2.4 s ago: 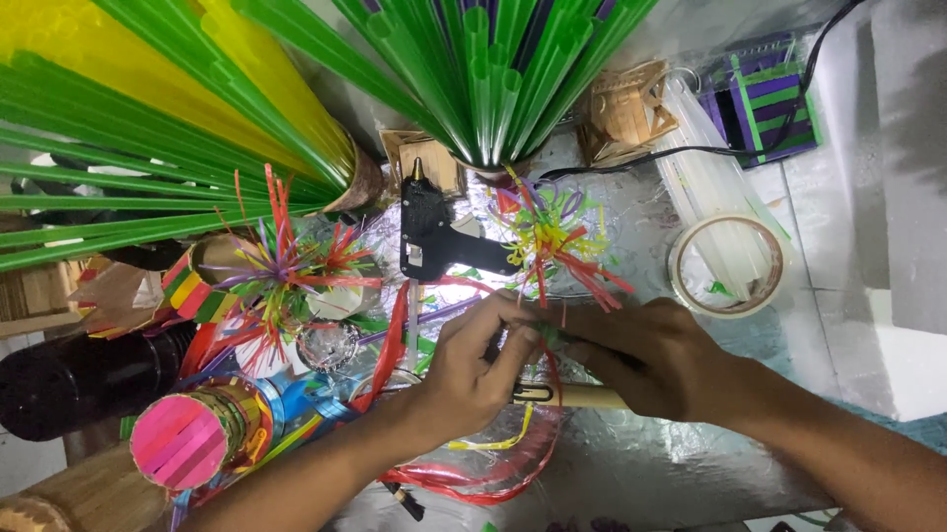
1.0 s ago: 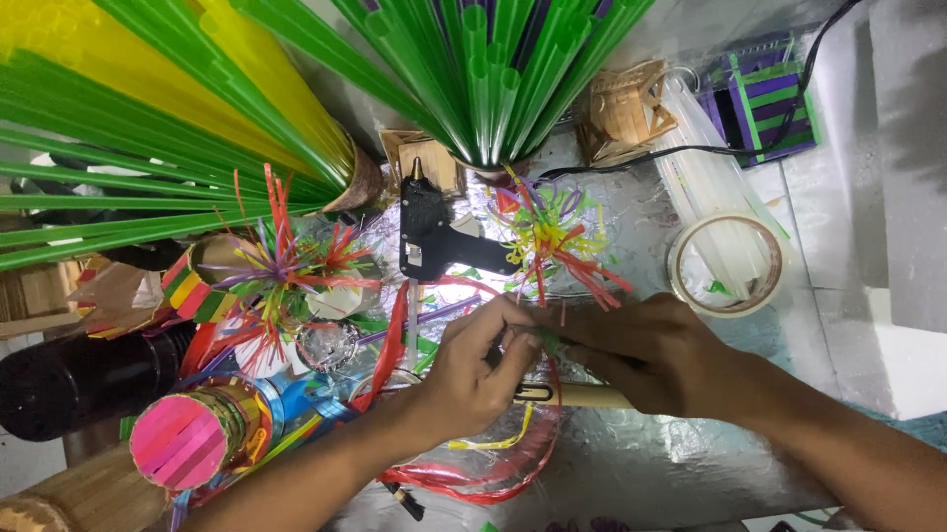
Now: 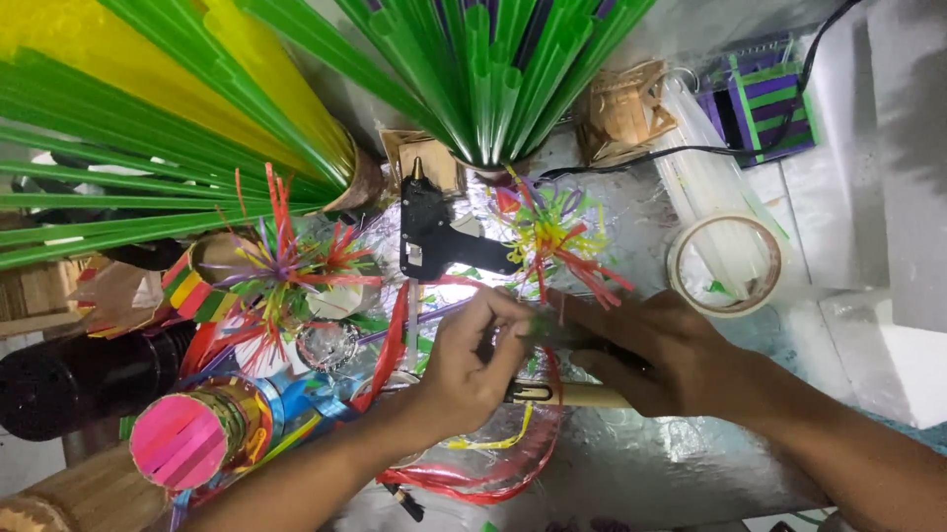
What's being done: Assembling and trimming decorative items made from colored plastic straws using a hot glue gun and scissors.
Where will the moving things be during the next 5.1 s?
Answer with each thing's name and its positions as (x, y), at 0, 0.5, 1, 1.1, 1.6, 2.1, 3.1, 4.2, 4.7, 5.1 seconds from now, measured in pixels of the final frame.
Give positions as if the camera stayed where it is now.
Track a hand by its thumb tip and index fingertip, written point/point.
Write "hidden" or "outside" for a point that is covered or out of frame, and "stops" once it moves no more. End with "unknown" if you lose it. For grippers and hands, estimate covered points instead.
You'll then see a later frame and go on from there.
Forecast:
black-handled scissors: (602, 346) (603, 348) (595, 346) (595, 346) (601, 345) (607, 344) (632, 328) stops
left hand: (525, 325)/(529, 333) (527, 327)/(538, 331) (528, 322)/(541, 321) (532, 321)/(545, 321) (534, 336)/(530, 345) (537, 333)/(533, 345) (532, 325)/(537, 328) (541, 322)/(542, 319) (559, 337)/(549, 352) (523, 312)/(525, 320)
right hand: (578, 359)/(560, 302) (572, 353)/(550, 322) (570, 341)/(541, 326) (576, 339)/(552, 323) (574, 337)/(539, 336) (574, 345)/(551, 316) (590, 338)/(596, 320) (586, 343)/(585, 341) (576, 333)/(596, 333) (601, 324)/(585, 325)

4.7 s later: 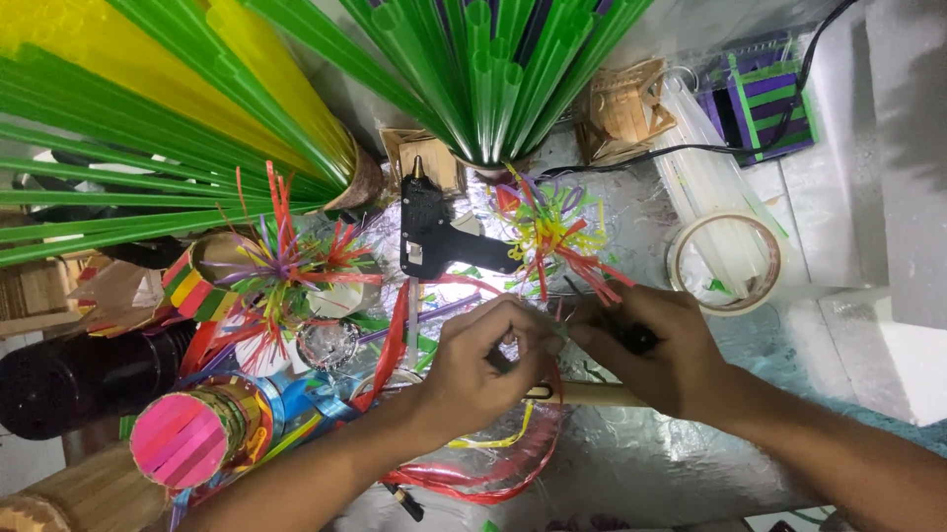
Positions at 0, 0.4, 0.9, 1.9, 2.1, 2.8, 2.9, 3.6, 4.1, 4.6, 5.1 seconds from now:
black-handled scissors: (621, 328) (628, 329) hidden hidden hidden (607, 334) (601, 334) hidden hidden (605, 349) hidden
small green straw leaf piece: (552, 332) (544, 316) (544, 323) (540, 316) (541, 314) (530, 302) (530, 306) (536, 328) (542, 315) (543, 334) (539, 329)
left hand: (559, 335)/(549, 350) (523, 311)/(524, 319) (531, 324)/(533, 329) (531, 328)/(537, 336) (532, 326)/(539, 336) (514, 309)/(526, 313) (516, 312)/(528, 314) (531, 323)/(542, 327) (533, 325)/(537, 336) (526, 321)/(535, 327) (529, 314)/(540, 305)
right hand: (575, 331)/(596, 331) (600, 322)/(585, 323) (580, 339)/(553, 324) (580, 328)/(547, 317) (581, 326)/(545, 315) (588, 333)/(574, 293) (575, 338)/(554, 301) (583, 335)/(542, 334) (580, 317)/(552, 304) (572, 340)/(555, 308) (580, 327)/(541, 323)

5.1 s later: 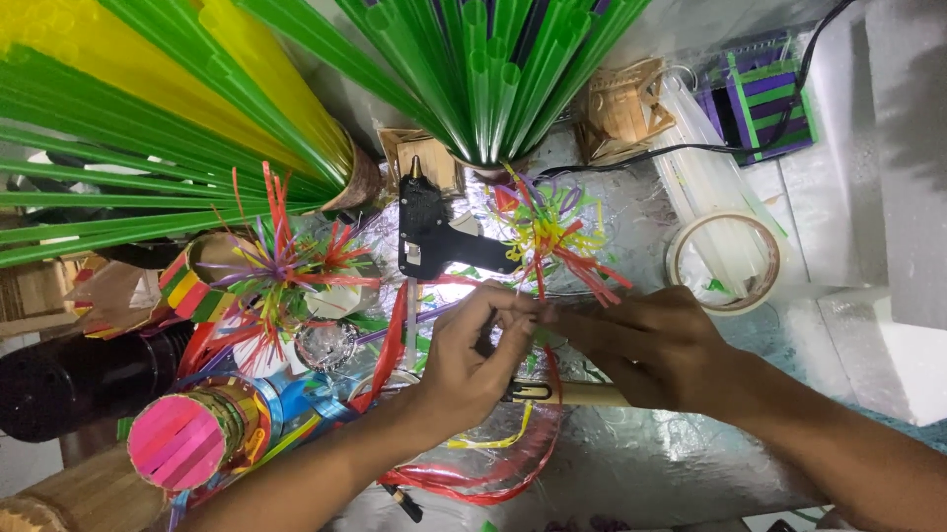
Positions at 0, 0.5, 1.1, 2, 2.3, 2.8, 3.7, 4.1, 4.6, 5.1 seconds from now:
multicolored fringed straw flower with yellow stem: (547, 235) (547, 235) (547, 235) (547, 235) (547, 235) (547, 235) (525, 222) (497, 335) (504, 296) (523, 325)
black-handled scissors: hidden hidden (611, 352) (629, 325) (634, 318) (655, 316) (695, 312) stops
small green straw leaf piece: (539, 330) (547, 335) (555, 334) (546, 312) (534, 311) (569, 343) hidden hidden hidden hidden
left hand: (528, 314)/(540, 305) (536, 327)/(539, 325) (531, 323)/(536, 326) (528, 324)/(532, 324) (515, 312)/(518, 304) (547, 340)/(557, 334) (508, 204)/(512, 153) (540, 298)/(515, 253) (515, 370)/(542, 358) (517, 399)/(536, 395)
right hand: (579, 328)/(540, 324) (587, 329)/(549, 329) (577, 339)/(555, 317) (587, 315)/(566, 306) (590, 311)/(584, 287) (569, 353)/(574, 329) (577, 341)/(593, 363) (582, 334)/(581, 342) (580, 336)/(567, 352) (572, 308)/(562, 320)

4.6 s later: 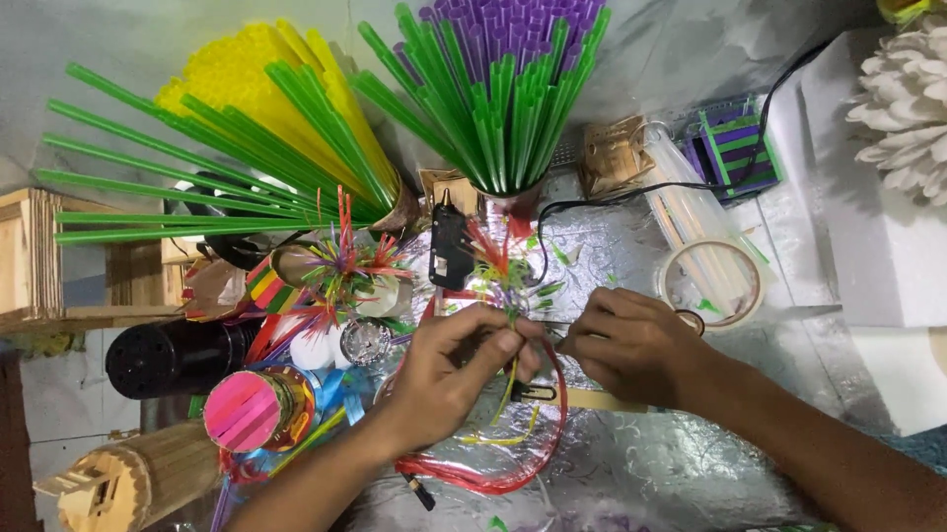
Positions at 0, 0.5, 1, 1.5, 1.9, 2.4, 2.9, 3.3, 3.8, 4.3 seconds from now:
black hot glue gun: (453, 251) (453, 251) (453, 251) (453, 251) (453, 251) (453, 251) (453, 251) (453, 251) (463, 248) (653, 276)
multicolored fringed straw flower with yellow stem: (511, 288) (528, 313) (428, 268) (435, 282) (436, 288) (449, 305) (452, 294) (452, 278) (447, 281) (464, 281)
small green straw leaf piece: hidden hidden hidden (569, 268) (603, 270) (602, 273) hidden hidden hidden hidden
left hand: (515, 339)/(539, 336) (516, 365)/(533, 366) (427, 334)/(440, 355) (434, 334)/(447, 354) (442, 325)/(464, 341) (454, 332)/(465, 351) (454, 330)/(470, 353) (447, 323)/(468, 343) (446, 335)/(469, 328) (463, 339)/(477, 342)
right hand: (581, 339)/(569, 352) (572, 311)/(564, 321) (533, 275)/(520, 263) (582, 267)/(573, 262) (611, 279)/(606, 272) (560, 339)/(562, 346) (578, 295)/(577, 288) (509, 298)/(503, 248) (507, 298)/(482, 248) (642, 259)/(605, 273)

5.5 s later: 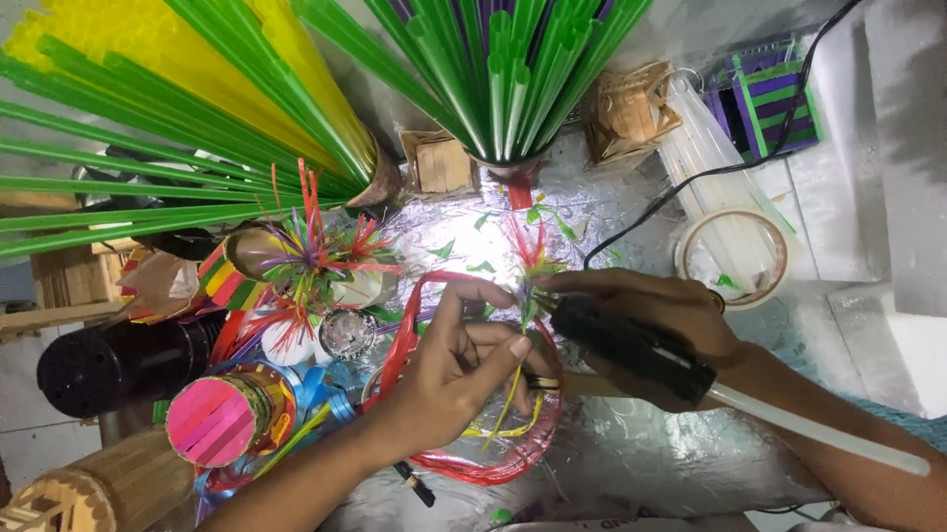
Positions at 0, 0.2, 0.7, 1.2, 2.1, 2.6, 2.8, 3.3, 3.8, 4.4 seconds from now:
black hot glue gun: (624, 344) (631, 346) (651, 354) (619, 340) (615, 352) (614, 358) (608, 352) (612, 343) (607, 346) (603, 357)
multicolored fringed straw flower with yellow stem: (530, 270) (549, 273) (547, 262) (531, 257) stops
left hand: (524, 346)/(511, 315) (530, 354)/(536, 308) (519, 342)/(531, 272) (516, 341)/(520, 275) stops
right hand: (602, 307)/(549, 287) (595, 333)/(560, 293) (606, 360)/(610, 341) (651, 292)/(640, 343) (660, 305)/(634, 322) (592, 329)/(587, 322) (535, 318)/(536, 288) (620, 337)/(618, 328) (611, 349)/(612, 323) (609, 351)/(609, 331)

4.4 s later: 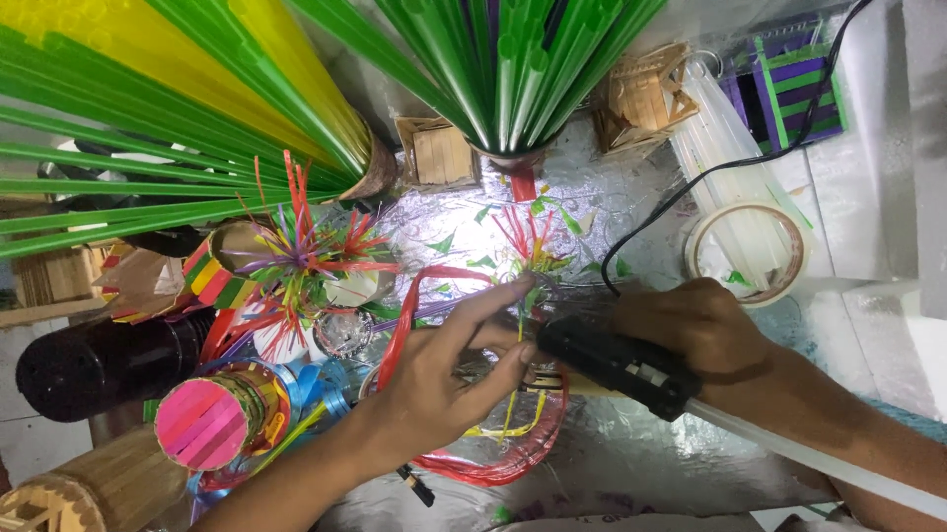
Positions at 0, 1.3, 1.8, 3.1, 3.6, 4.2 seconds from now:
black hot glue gun: (611, 362) (616, 358) (615, 351) (597, 312) (452, 234) (451, 220)
multicolored fringed straw flower with yellow stem: (530, 257) (533, 260) (532, 261) (461, 274) (431, 314) (449, 300)
left hand: (527, 355)/(521, 278) (526, 359)/(523, 281) (528, 359)/(524, 283) (486, 379)/(451, 300) (459, 430)/(411, 364) (468, 411)/(429, 341)
right hand: (615, 353)/(615, 330) (620, 348)/(617, 321) (618, 346)/(620, 327) (583, 339)/(586, 292) (486, 275)/(469, 206) (479, 254)/(476, 197)

